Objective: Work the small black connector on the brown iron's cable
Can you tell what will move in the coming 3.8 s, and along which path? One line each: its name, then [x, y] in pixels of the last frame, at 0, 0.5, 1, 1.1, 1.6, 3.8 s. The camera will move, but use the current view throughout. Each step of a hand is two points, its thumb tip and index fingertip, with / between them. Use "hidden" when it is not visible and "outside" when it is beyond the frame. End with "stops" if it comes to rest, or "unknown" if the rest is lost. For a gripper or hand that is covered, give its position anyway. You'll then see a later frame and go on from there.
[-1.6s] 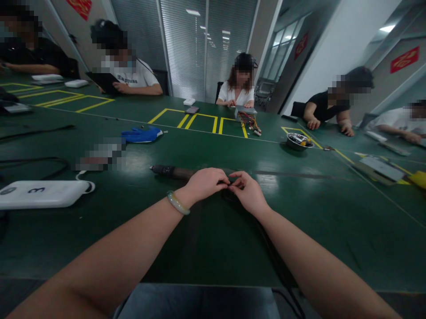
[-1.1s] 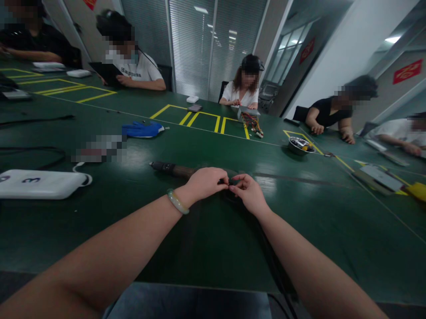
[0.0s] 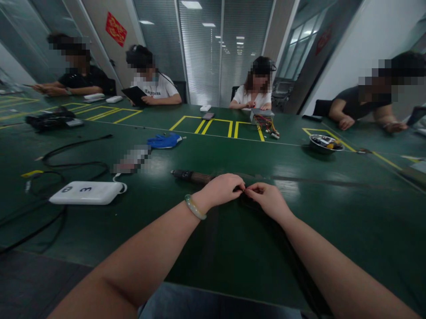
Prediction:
brown and black electric iron tool: [208, 179] [208, 180] [208, 180] [207, 180] [208, 180] outside
black cable with small connector: [246, 191] [249, 191] [250, 191] [249, 192] [249, 191] outside
left hand: [242, 192]/[245, 190] [243, 192]/[246, 189] [244, 192]/[246, 192] [244, 193]/[246, 192] [243, 193]/[246, 191] [247, 191]/[255, 186]
right hand: [246, 191]/[247, 192] [250, 196]/[245, 192] [250, 195]/[249, 195] [250, 194]/[249, 194] [249, 193]/[248, 192] outside

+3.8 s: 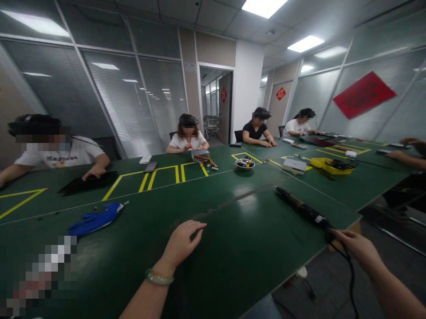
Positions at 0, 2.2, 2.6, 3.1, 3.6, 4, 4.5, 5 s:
brown and black electric iron tool: [303, 208] [294, 211] [293, 204] [293, 200] [250, 200] [179, 232] stops
black cable with small connector: [331, 233] [321, 233] [307, 223] [294, 213] [284, 206] [218, 222] [216, 229] [223, 233]
left hand: [200, 233]/[206, 225] [191, 230]/[196, 226] [190, 230]/[195, 226] [190, 230]/[196, 226] [189, 223]/[193, 215] [166, 219]/[166, 207] [179, 217]/[184, 213] [187, 220]/[185, 227]

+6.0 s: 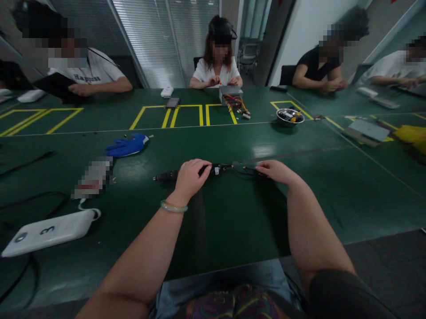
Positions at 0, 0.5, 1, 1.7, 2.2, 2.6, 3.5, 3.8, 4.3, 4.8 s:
black cable with small connector: [253, 169] [243, 186] [232, 185] [231, 185] [230, 185] [234, 178] [230, 183] [230, 182] [232, 181] [233, 179]
left hand: [210, 167]/[211, 166] [221, 180]/[223, 164] [218, 189]/[223, 178] [226, 188]/[228, 181] [227, 187]/[228, 183] [226, 187]/[230, 176] [226, 186]/[228, 182] stops
right hand: [256, 168]/[255, 171] [241, 193]/[231, 182] [233, 190]/[226, 178] [233, 188]/[233, 185] [233, 187]/[230, 187] [235, 180]/[232, 179] [232, 185]/[230, 185] [232, 183]/[228, 183] [236, 182]/[232, 181] [236, 184]/[232, 176]

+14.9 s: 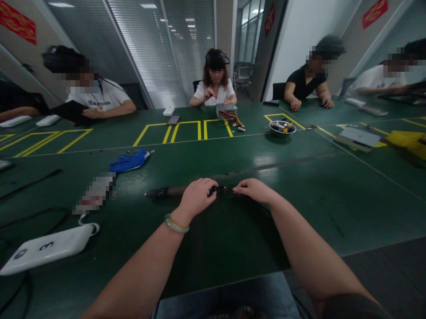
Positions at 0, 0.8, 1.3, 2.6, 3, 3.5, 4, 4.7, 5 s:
black cable with small connector: [232, 191] [229, 177] [224, 191] stops
right hand: [234, 191]/[236, 194] [229, 180]/[229, 182] [227, 197]/[227, 196] [225, 192]/[223, 192] [225, 192]/[223, 191] [224, 192]/[224, 192] [224, 192]/[225, 192] [223, 192]/[222, 192] [223, 192]/[221, 193]

